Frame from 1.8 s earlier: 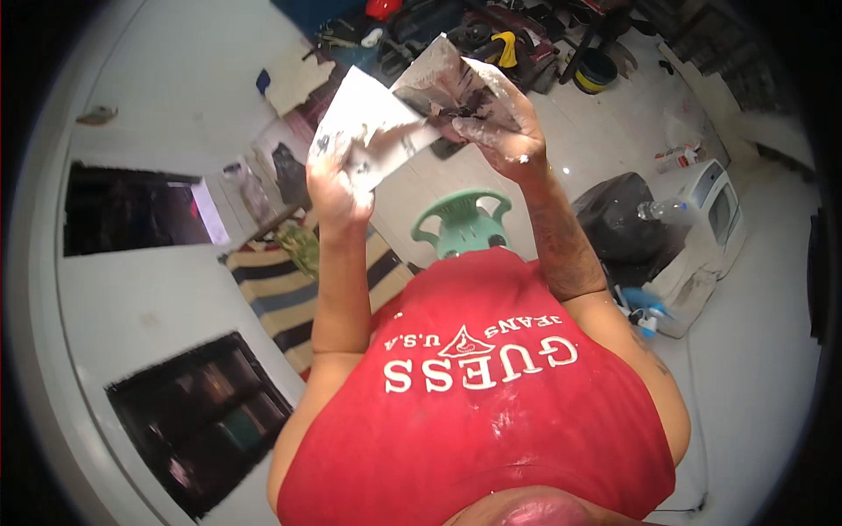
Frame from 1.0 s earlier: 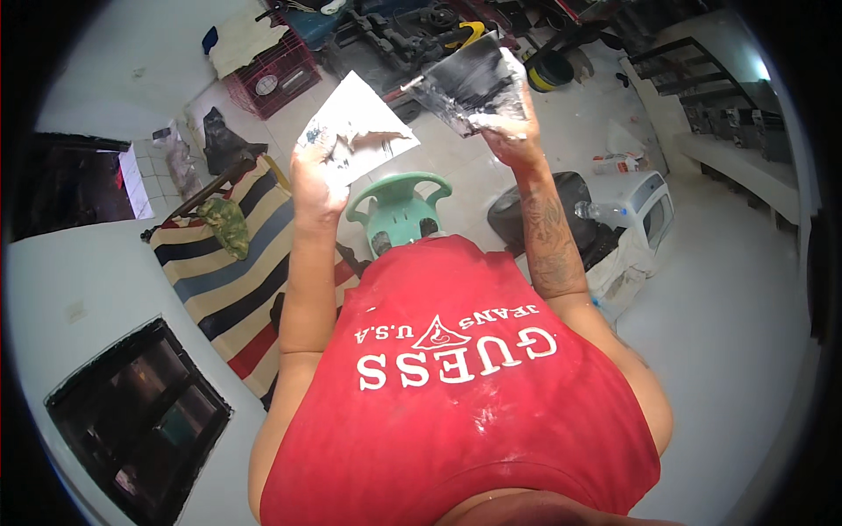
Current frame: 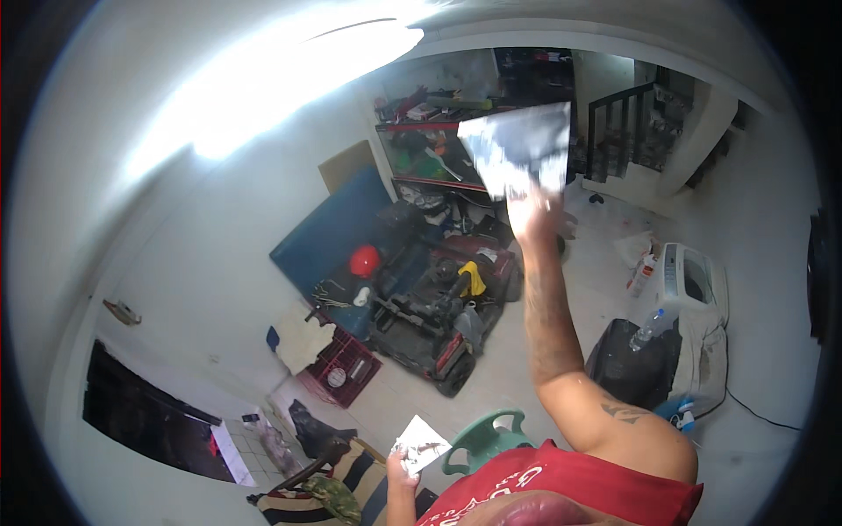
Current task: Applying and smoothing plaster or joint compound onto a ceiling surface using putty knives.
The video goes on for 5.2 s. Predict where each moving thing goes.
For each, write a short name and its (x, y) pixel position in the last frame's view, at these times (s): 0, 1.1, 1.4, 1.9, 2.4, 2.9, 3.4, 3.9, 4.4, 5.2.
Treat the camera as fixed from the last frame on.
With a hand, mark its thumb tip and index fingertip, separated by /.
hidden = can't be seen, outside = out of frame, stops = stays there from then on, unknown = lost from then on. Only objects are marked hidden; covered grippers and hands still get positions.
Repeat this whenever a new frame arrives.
white plaster-coated putty blade: (422, 444) (412, 437) (413, 443) (414, 448) (415, 444) (419, 435) (415, 446) (402, 448) (436, 426) (458, 380)
dark metal putty blade: (518, 149) (430, 14) (417, 17) (377, 31) (403, 85) (435, 16) (385, 27) (331, 295) (508, 373) (509, 363)
left hand: (406, 447)/(411, 435) (397, 441)/(398, 431) (395, 452)/(399, 436) (398, 455)/(401, 443) (402, 449)/(405, 436) (403, 440)/(406, 431) (400, 450)/(403, 438) (384, 454)/(391, 440) (421, 428)/(427, 416) (447, 380)/(445, 370)
right hand: (512, 191)/(510, 174) (397, 36)/(458, 6) (380, 47)/(446, 13) (336, 76)/(420, 19) (379, 113)/(433, 85) (414, 33)/(460, 12) (343, 70)/(441, 8) (350, 336)/(341, 263) (516, 384)/(514, 372) (530, 364)/(536, 342)

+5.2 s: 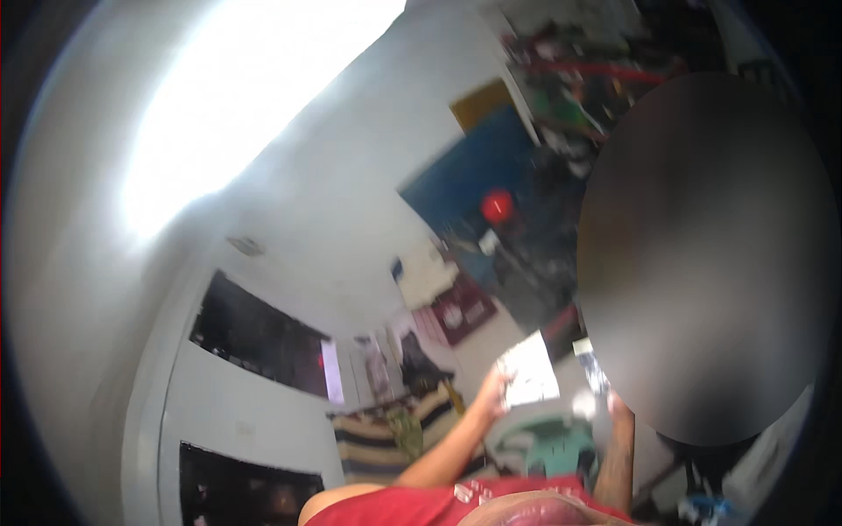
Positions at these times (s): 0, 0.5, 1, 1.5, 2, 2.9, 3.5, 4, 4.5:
white plaster-coated putty blade: (528, 371) (515, 354) (496, 364) (495, 367) (515, 391) (525, 398) (519, 389) (514, 386) (510, 385)
dark metal putty blade: (591, 367) (578, 354) (556, 368) (523, 373) (554, 383) (540, 403) (530, 387) (528, 384) (525, 382)
left hand: (515, 368)/(521, 355) (496, 354)/(502, 341) (478, 366)/(483, 354) (481, 370)/(486, 361) (502, 386)/(510, 381) (517, 391)/(524, 389) (510, 384)/(516, 380) (504, 381)/(511, 379) (503, 379)/(509, 380)
right hand: (611, 377)/(629, 353) (584, 376)/(604, 341) (567, 381)/(552, 361) (545, 383)/(522, 368) (576, 396)/(546, 377) (557, 416)/(542, 409) (547, 398)/(535, 392) (545, 398)/(528, 388) (543, 394)/(527, 385)

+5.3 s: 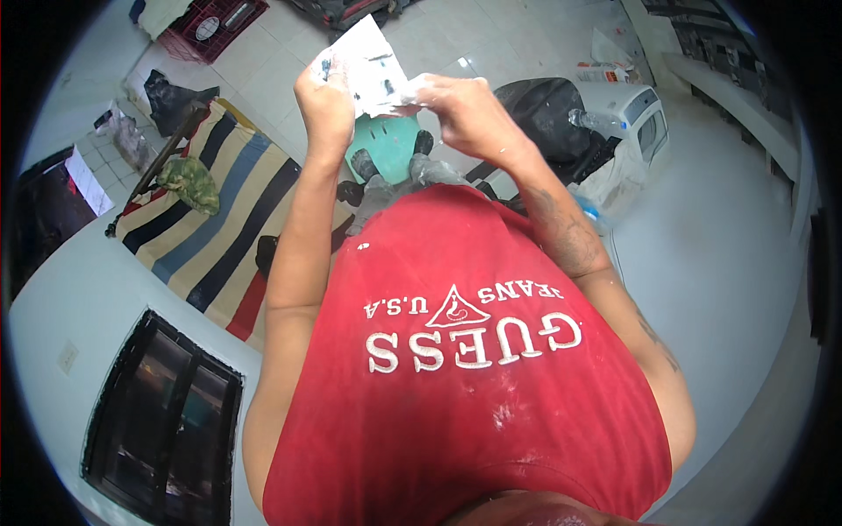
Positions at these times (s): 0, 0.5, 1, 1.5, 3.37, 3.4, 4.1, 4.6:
white plaster-coated putty blade: (366, 68) (367, 68) (384, 84) (368, 84) (383, 63) (386, 63) (389, 47) (386, 37)
dark metal putty blade: (413, 95) (413, 90) (461, 51) (405, 91) (446, 70) (447, 65) (450, 80) (427, 62)
left hand: (343, 58)/(354, 58) (346, 66)/(356, 60) (353, 74)/(370, 66) (351, 76)/(359, 67) (370, 64)/(386, 42) (370, 66)/(387, 45) (366, 48)/(380, 32) (365, 35)/(380, 30)
right hand: (449, 108)/(410, 99) (446, 104)/(412, 95) (480, 60)/(453, 37) (441, 109)/(420, 95) (458, 83)/(438, 51) (460, 84)/(438, 53) (457, 101)/(448, 64) (447, 98)/(419, 68)

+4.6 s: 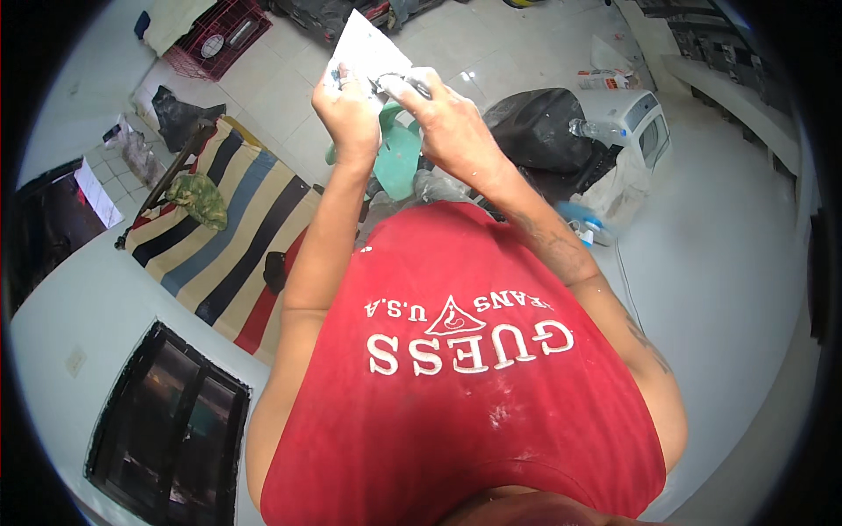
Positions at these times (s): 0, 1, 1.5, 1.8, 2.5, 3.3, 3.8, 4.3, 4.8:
white plaster-coated putty blade: (364, 63) (275, 157) (274, 142) (272, 159) (282, 185) (286, 189) (304, 174) (319, 157) (315, 157)
left hand: (344, 64)/(358, 57) (255, 165)/(256, 149) (251, 155)/(251, 140) (252, 174)/(251, 156) (261, 196)/(260, 180) (270, 204)/(265, 187) (280, 189)/(280, 171) (300, 167)/(302, 146) (292, 171)/(293, 150)
right hand: (427, 120)/(398, 93) outside unknown

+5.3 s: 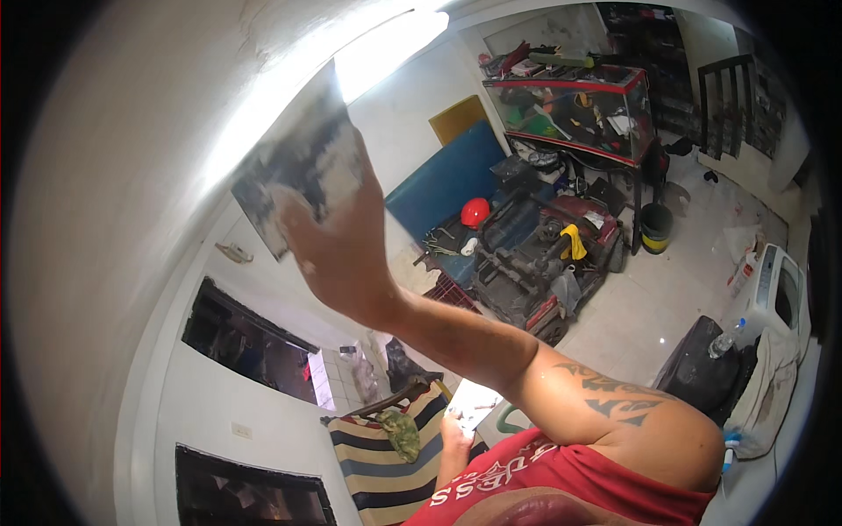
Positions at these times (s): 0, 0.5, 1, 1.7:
dark metal putty blade: (300, 158) (315, 96) (296, 90) (314, 127)
right hand: (295, 178)/(302, 150) (301, 110)/(314, 89) (288, 97)/(299, 91) (309, 159)/(318, 104)

